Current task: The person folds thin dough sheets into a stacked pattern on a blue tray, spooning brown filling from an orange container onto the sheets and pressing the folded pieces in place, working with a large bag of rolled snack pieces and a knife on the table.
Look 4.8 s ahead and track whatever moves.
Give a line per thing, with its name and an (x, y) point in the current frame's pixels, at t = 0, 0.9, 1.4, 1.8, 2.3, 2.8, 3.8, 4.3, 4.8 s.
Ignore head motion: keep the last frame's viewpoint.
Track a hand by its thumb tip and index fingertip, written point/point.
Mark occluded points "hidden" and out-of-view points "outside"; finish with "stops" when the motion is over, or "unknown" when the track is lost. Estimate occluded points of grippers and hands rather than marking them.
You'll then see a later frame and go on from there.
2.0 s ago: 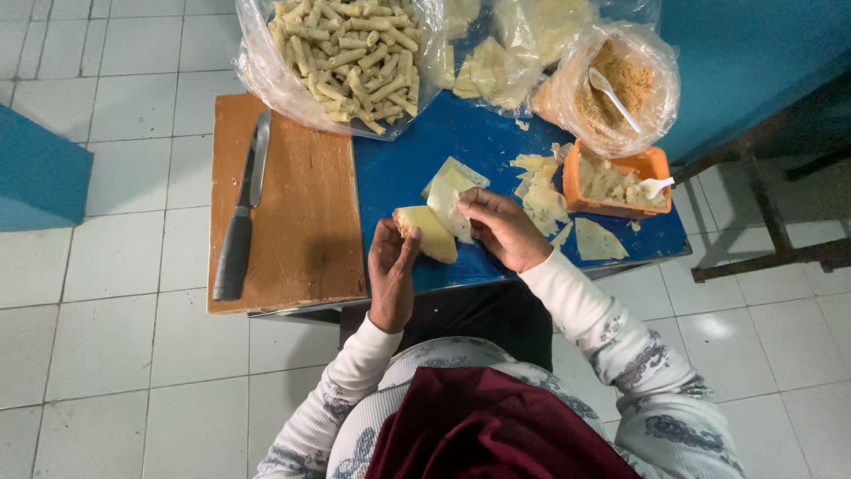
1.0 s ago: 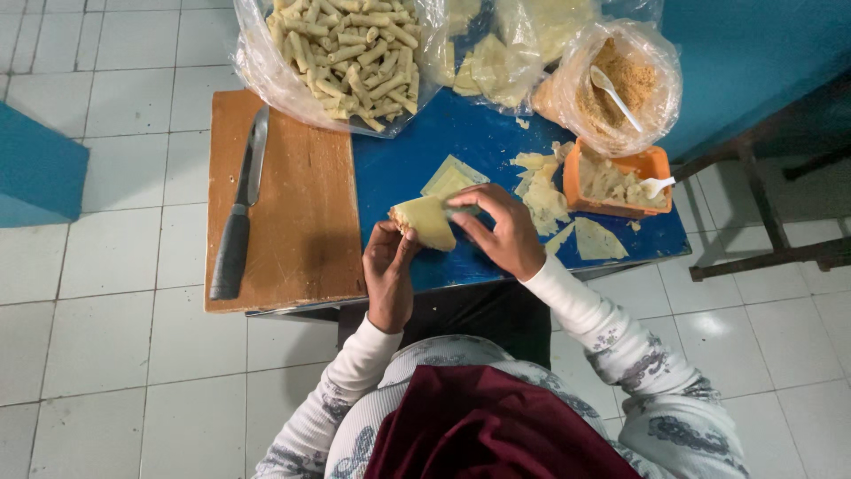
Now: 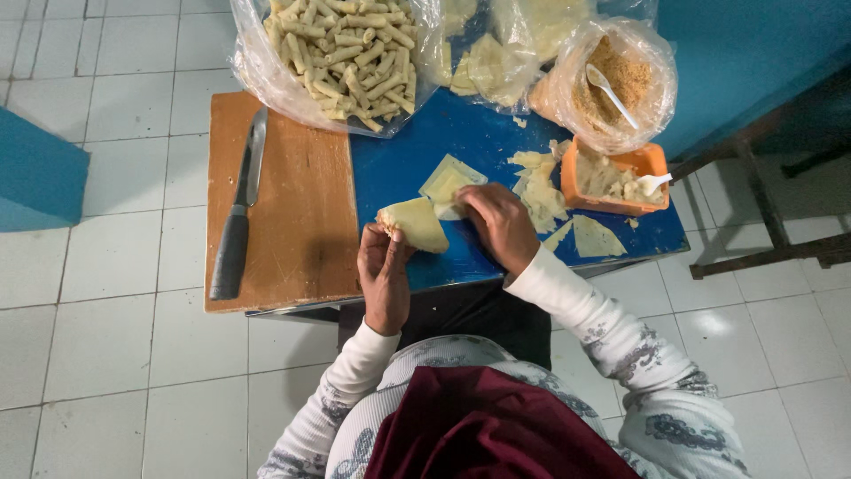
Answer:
stack of thin dough sheets: (415, 224) (422, 220) (427, 236) (428, 233) (406, 222) (401, 217) (412, 239) (399, 235) (429, 223)
thin dough sheet: hidden hidden (431, 221) (436, 225) (485, 188) (455, 207) (451, 216) hidden hidden
thin dough sheet: hidden hidden hidden hidden hidden hidden (477, 194) (452, 225) hidden
left hand: (395, 232)/(393, 230) (407, 230)/(409, 228) (427, 231)/(415, 228) (431, 236)/(421, 230) (394, 228)/(392, 225) (392, 226)/(389, 221) (397, 238)/(398, 236) (375, 243)/(378, 235) (416, 236)/(416, 235)
right hand: (466, 203)/(463, 194) (431, 234)/(436, 224) (444, 230)/(441, 232) (447, 232)/(440, 233) (494, 182)/(493, 180) (476, 238)/(461, 222) (488, 193)/(489, 191) (464, 248)/(460, 233) (438, 245)/(442, 226)

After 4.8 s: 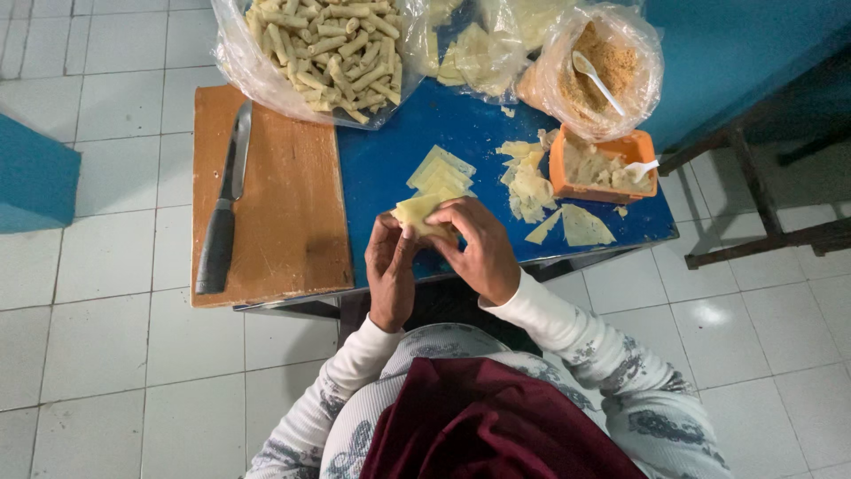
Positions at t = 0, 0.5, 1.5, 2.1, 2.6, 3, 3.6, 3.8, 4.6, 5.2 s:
stack of thin dough sheets: (420, 216) (425, 234) (410, 223) (426, 227) (428, 231) (427, 237) (426, 236) (424, 232) (428, 235) (416, 245)
left hand: (407, 229)/(407, 228) (416, 231)/(403, 226) (379, 229)/(384, 224) (421, 232)/(415, 227) (417, 232)/(418, 227) (428, 233)/(418, 225) (428, 237)/(418, 227) (435, 239)/(421, 228) (424, 238)/(420, 235) (396, 236)/(401, 233)
right hand: (429, 238)/(432, 219) (454, 217)/(451, 220) (458, 238)/(454, 226) (439, 228)/(440, 221) (444, 230)/(444, 229) (450, 225)/(443, 230) (448, 227)/(441, 231) (445, 231)/(443, 232) (457, 223)/(448, 228) (463, 224)/(461, 223)

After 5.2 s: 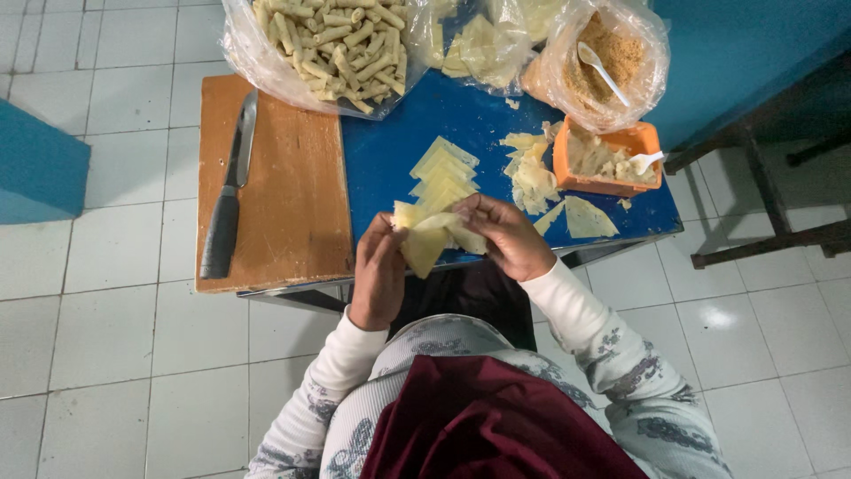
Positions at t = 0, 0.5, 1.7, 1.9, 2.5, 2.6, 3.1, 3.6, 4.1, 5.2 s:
stack of thin dough sheets: (419, 238) (373, 222) (424, 236) (374, 218) (322, 209) stops
thin dough wrapper sheet: hidden hidden (450, 222) (476, 199) (449, 239) (448, 239) (461, 243) stops
thin dough sheet: (461, 230) (445, 224) (450, 229) (451, 229) hidden hidden hidden hidden hidden hidden
left hand: (400, 228)/(404, 225) (351, 224)/(358, 204) (403, 228)/(407, 231) (353, 212)/(356, 218) (343, 227)/(313, 200) (407, 252)/(401, 224) (447, 281)/(454, 253) (447, 284)/(455, 256) (450, 283)/(450, 253) (449, 271)/(448, 240)
right hand: (466, 218)/(465, 217) (464, 215)/(460, 209) (456, 217)/(453, 216) (480, 201)/(481, 201) (456, 257)/(449, 243) (455, 264)/(451, 245) (600, 200)/(614, 157) (594, 188)/(608, 177) (574, 207)/(568, 177) (495, 243)/(451, 226)

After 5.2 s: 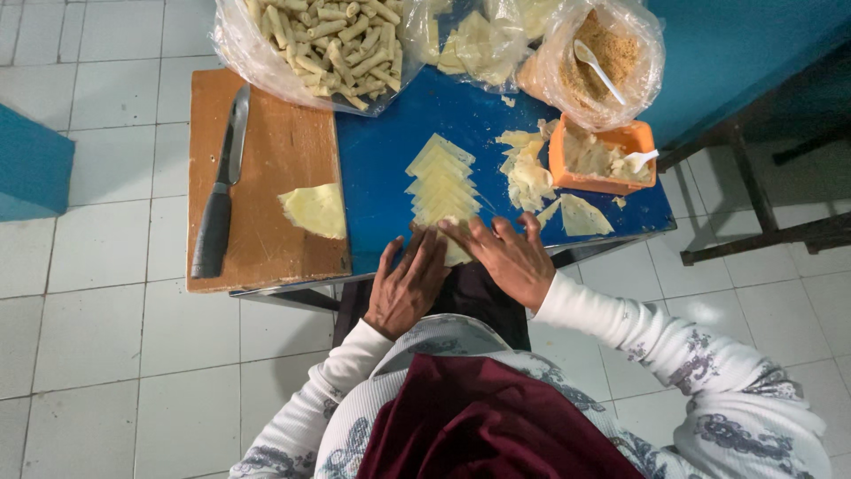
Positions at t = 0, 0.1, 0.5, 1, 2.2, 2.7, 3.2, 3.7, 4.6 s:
left hand: (444, 269)/(442, 238) (447, 269)/(443, 241) (464, 275)/(446, 250) (444, 250)/(432, 207) (455, 247)/(438, 220) (449, 223)/(432, 180) (448, 222)/(431, 183) (457, 226)/(435, 186) (458, 224)/(433, 188)
right hand: (490, 241)/(446, 224) (483, 239)/(450, 217) (487, 222)/(453, 196) (481, 222)/(446, 194) (486, 196)/(449, 168) (472, 182)/(429, 157) (480, 186)/(430, 167) (480, 149)/(421, 125) (489, 147)/(428, 124)

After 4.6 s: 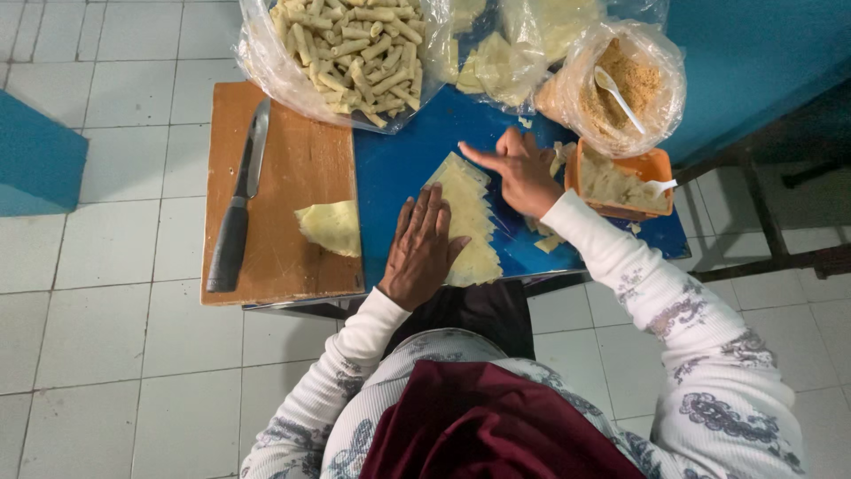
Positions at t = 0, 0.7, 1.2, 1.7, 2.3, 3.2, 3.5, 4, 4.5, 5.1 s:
white plastic spoon: (617, 96) (617, 96) (610, 91) (634, 83) (647, 98) (563, 184) (487, 253) (477, 266) (596, 154) (588, 114)
left hand: (468, 240)/(445, 202) (458, 223)/(442, 192) (436, 244)/(434, 212) (436, 267)/(424, 243) (440, 269)/(419, 253) (429, 269)/(423, 262) (431, 272)/(418, 254) (431, 266)/(426, 262) (428, 266)/(423, 261) (434, 269)/(431, 266)
right hand: (503, 164)/(443, 139) (663, 155)/(660, 142) (623, 110)/(629, 94) (644, 80)/(647, 71) (661, 109)/(656, 102) (579, 192)/(568, 181) (507, 257)/(500, 252) (511, 281)/(497, 270) (616, 178)/(618, 164) (503, 274)/(506, 259)

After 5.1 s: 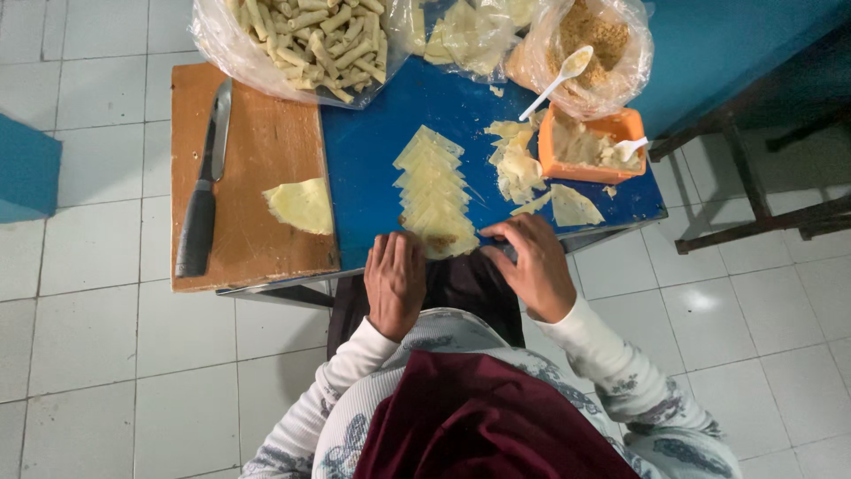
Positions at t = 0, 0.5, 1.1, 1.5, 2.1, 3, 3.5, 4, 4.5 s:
thin dough wrapper sheet: (445, 237) (444, 242) (444, 241) (447, 232) (447, 234) (442, 236) (440, 223) (435, 210) hidden
left hand: (418, 249)/(414, 246) (424, 244)/(422, 240) (446, 263)/(436, 235) (433, 231)/(435, 231) (441, 243)/(439, 235) (438, 236)/(437, 226) (439, 260)/(438, 228) (455, 264)/(454, 230) (460, 265)/(463, 229)
right hand: (486, 250)/(488, 234) (472, 253)/(467, 233) (467, 253)/(458, 236) (458, 227)/(454, 218) (452, 233)/(451, 228) (457, 239)/(449, 224) (458, 225)/(443, 198) (443, 211)/(420, 175) outside

